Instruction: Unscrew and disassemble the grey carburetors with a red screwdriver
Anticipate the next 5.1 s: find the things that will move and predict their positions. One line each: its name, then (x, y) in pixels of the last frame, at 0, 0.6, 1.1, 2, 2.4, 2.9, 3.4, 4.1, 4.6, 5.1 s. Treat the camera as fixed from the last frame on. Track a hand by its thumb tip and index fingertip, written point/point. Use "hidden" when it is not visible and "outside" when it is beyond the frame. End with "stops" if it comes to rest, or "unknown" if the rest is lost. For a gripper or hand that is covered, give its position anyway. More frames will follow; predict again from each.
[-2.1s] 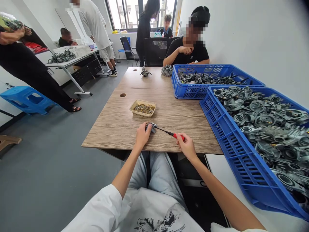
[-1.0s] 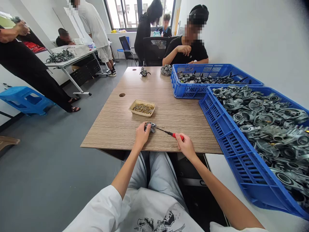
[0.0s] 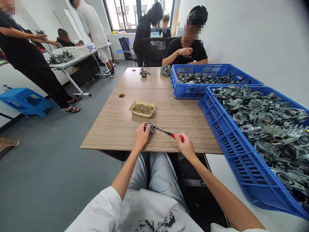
red-handled screwdriver: (172, 135) (176, 132) (176, 132) (184, 126) (188, 130) (182, 131) (167, 126) (165, 128) (165, 127) (166, 124)
left hand: (149, 124)/(150, 125) (164, 160)/(164, 160) (168, 176)/(167, 174) (164, 175)/(165, 178) (150, 135)/(146, 127) (151, 130)/(148, 120) (151, 129)/(149, 118) (151, 128)/(149, 118) (151, 128)/(148, 118) (154, 133)/(152, 121)
right hand: (175, 134)/(178, 140) (182, 132)/(181, 137) (183, 131)/(183, 137) (186, 129)/(181, 130) (185, 133)/(183, 132) (176, 131)/(174, 136) (163, 126)/(162, 127) (166, 128)/(164, 128) (168, 129)/(165, 128) (158, 129)/(159, 130)

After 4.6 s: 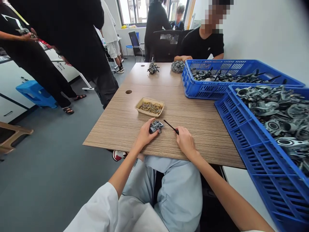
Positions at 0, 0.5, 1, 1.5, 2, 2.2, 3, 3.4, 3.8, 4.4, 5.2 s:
red-handled screwdriver: (175, 130) (177, 127) (179, 129) (175, 129) (178, 128) (183, 129) (183, 131) (183, 131) (182, 131) (180, 133) (179, 134)
grey carburetor: (155, 126) (160, 131) (161, 133) (162, 134) (157, 127) stops
left hand: (158, 130)/(156, 119) (162, 136)/(161, 122) (163, 137)/(162, 124) (163, 138)/(162, 125) (160, 131)/(155, 119) stops
right hand: (178, 133)/(174, 131) (167, 132)/(168, 133) (166, 133)/(170, 133) (170, 130)/(172, 135) (176, 133)/(174, 131) (186, 133)/(184, 127) (186, 130)/(188, 135) (186, 129)/(188, 135) (186, 129)/(187, 135) (181, 136)/(182, 135) (181, 138)/(181, 137)

